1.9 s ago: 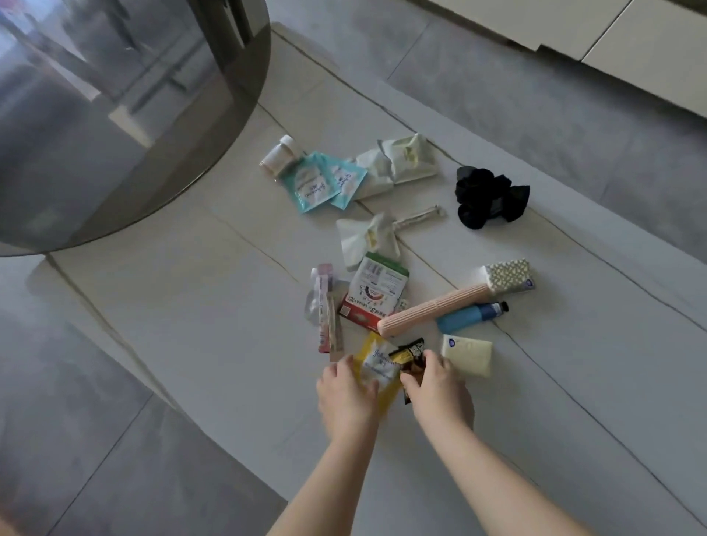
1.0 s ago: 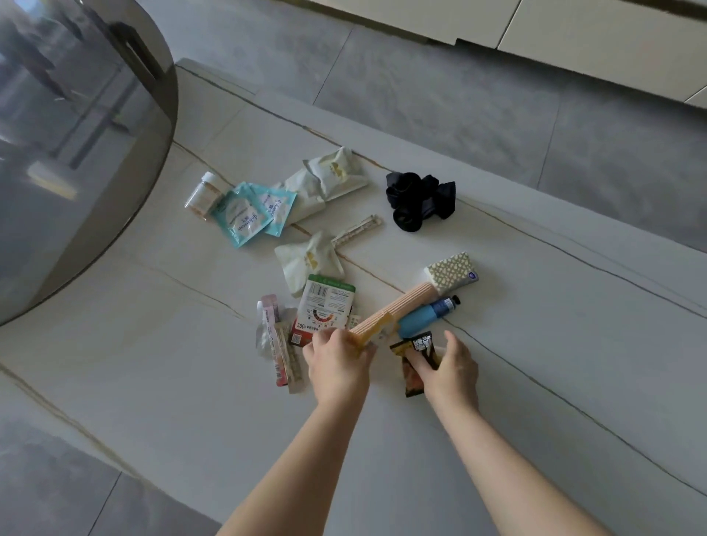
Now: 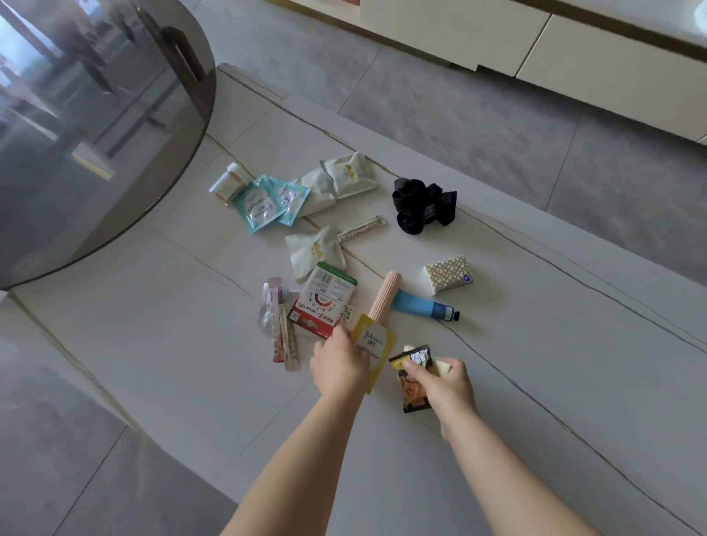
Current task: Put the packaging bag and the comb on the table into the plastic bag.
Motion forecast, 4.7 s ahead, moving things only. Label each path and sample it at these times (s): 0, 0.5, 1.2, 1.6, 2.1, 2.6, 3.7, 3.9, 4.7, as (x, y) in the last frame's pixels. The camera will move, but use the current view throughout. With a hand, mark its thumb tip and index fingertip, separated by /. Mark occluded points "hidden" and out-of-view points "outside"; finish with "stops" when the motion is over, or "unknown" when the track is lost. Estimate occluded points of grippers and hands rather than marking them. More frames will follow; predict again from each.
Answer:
yellow sachet: (373, 348) (388, 371) outside hidden hidden hidden hidden hidden hidden
black snack packet: (414, 379) (436, 397) outside hidden hidden hidden hidden hidden hidden
pink ribbed comb: (381, 304) (372, 326) outside hidden hidden hidden hidden hidden hidden
cream tissue pack: (437, 366) (452, 375) outside hidden hidden hidden hidden outside outside
left hand: (356, 345)/(346, 337) (375, 363)/(368, 364) outside unknown
right hand: (404, 361)/(430, 360) (426, 380)/(450, 373) outside unknown

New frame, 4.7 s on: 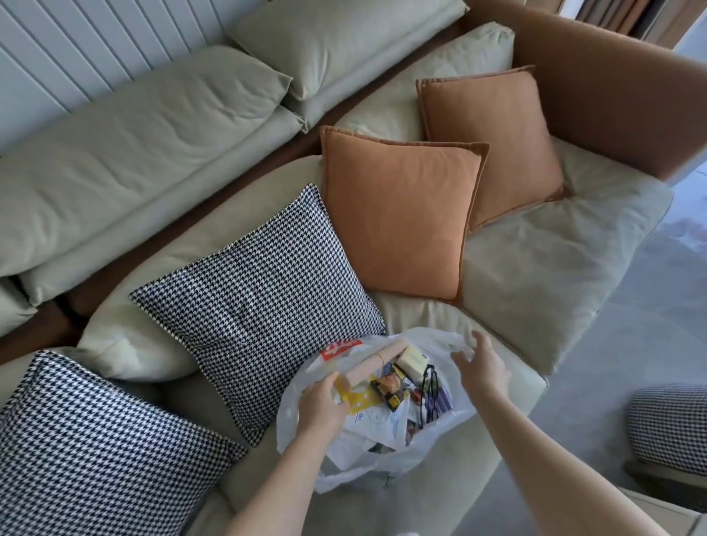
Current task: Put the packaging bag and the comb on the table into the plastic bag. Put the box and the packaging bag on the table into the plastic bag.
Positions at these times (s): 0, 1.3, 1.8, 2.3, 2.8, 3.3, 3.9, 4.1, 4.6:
left hand: (343, 397)/(335, 367) (385, 519)/(397, 473) outside outside outside outside outside outside outside
right hand: (456, 349)/(473, 331) (493, 534)/(508, 491) outside outside outside outside outside outside outside

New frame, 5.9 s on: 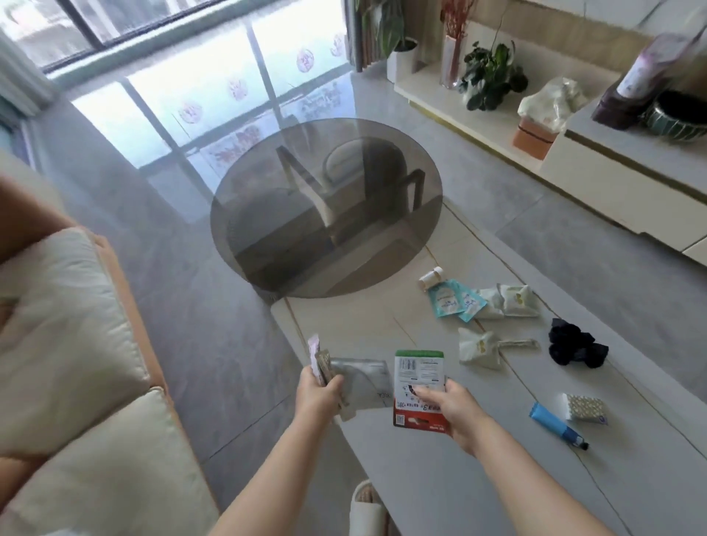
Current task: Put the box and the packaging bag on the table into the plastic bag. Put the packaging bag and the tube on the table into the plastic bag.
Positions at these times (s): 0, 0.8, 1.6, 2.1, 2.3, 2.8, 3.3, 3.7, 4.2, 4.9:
red, white and green box: (420, 390) outside outside outside outside outside outside outside hidden hidden
bunch of stick sachets: (320, 364) outside outside outside outside outside outside hidden hidden hidden
clear packaging bag: (361, 382) outside outside outside outside outside outside outside hidden hidden
left hand: (339, 382)/(333, 377) outside outside outside outside outside outside outside (448, 499)/(438, 486) (542, 398)/(529, 393)
right hand: (414, 392)/(413, 384) outside outside outside outside outside outside (191, 530)/(211, 508) (499, 473)/(498, 463) (590, 431)/(594, 424)

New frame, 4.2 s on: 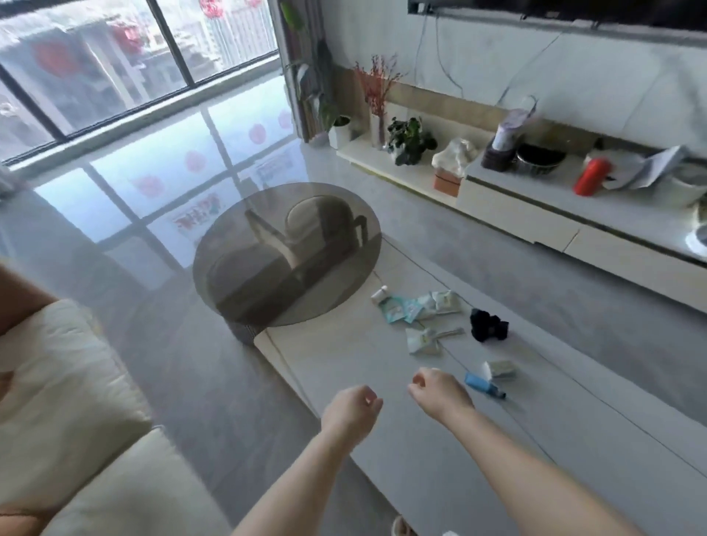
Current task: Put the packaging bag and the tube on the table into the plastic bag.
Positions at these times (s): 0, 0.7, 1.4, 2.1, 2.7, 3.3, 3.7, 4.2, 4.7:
pale green pouch: (422, 340) (422, 340) (426, 340) (434, 350) (444, 340) (433, 363) (390, 341) (253, 388) outside
thin patterned stick packet: (450, 333) (450, 333) (450, 333) (450, 333) (448, 324) (431, 341) (385, 315) (223, 368) outside
blue tube with dark cap: (484, 386) (484, 386) (475, 385) (495, 360) (489, 366) (476, 368) (444, 338) (317, 366) (97, 517)
patterned tissue pack: (499, 369) (499, 369) (499, 369) (493, 369) (483, 378) (465, 372) (427, 339) (301, 365) (100, 508)
left hand: (381, 395)/(378, 396) (453, 354)/(447, 354) (426, 343)/(422, 327) (436, 351)/(427, 348) (444, 337)/(434, 331) (439, 359)/(435, 357) (396, 336)/(391, 332) (253, 387)/(248, 382) outside
right hand: (411, 381)/(414, 381) (485, 369)/(490, 366) (469, 404)/(473, 385) (484, 365)/(502, 353) (474, 370)/(492, 363) (461, 354)/(464, 361) (428, 317)/(424, 325) (288, 362)/(289, 358) outside/(72, 523)

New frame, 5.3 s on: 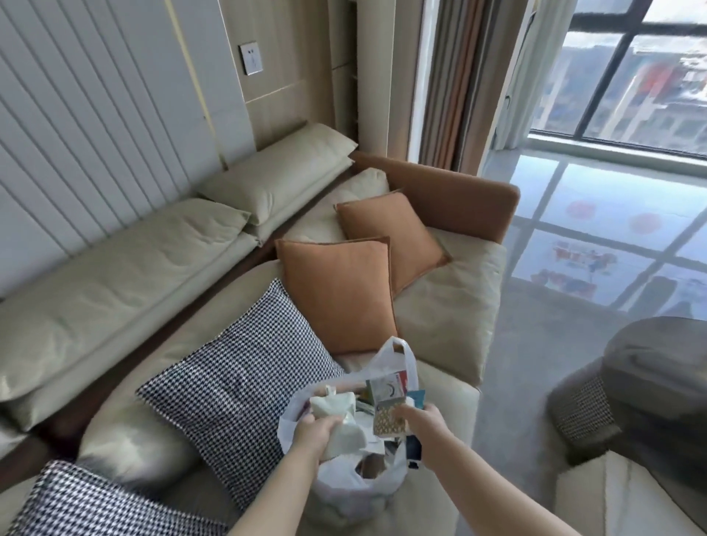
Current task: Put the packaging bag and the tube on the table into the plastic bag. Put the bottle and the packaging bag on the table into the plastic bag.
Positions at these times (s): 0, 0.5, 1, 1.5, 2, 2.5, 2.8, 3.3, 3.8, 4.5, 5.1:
pale green pouch: (339, 420) (347, 415) (349, 406) stops
blue tube with dark cap: (414, 429) (376, 424) (403, 401) stops
patterned tissue pack: (390, 419) (372, 411) (384, 390) stops
left hand: (341, 417)/(331, 413) (345, 407)/(337, 407) (366, 408)/(363, 400) (476, 483)/(470, 471) outside outside outside outside outside outside outside
right hand: (395, 412)/(400, 411) (379, 398)/(392, 396) (405, 410)/(404, 409) (523, 502)/(523, 497) outside outside outside outside outside outside outside

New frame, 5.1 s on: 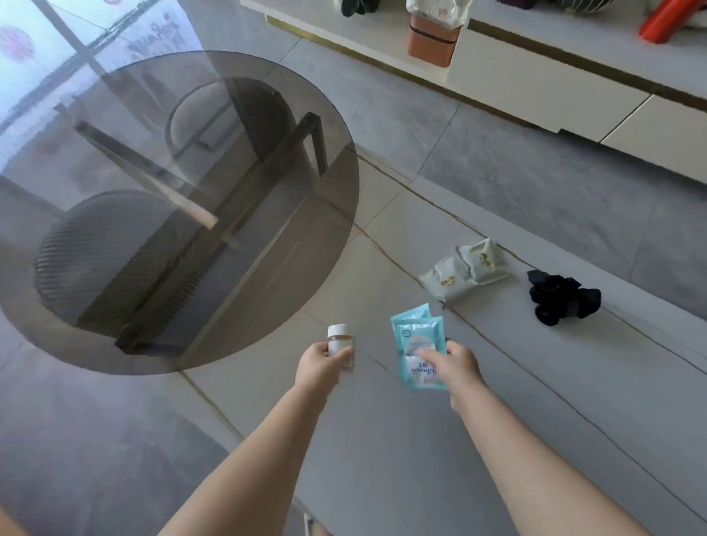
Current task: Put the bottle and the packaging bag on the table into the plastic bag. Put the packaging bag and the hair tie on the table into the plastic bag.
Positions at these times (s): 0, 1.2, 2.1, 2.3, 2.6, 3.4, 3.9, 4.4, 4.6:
pair of teal sachets: (420, 349) hidden outside outside outside outside hidden hidden hidden

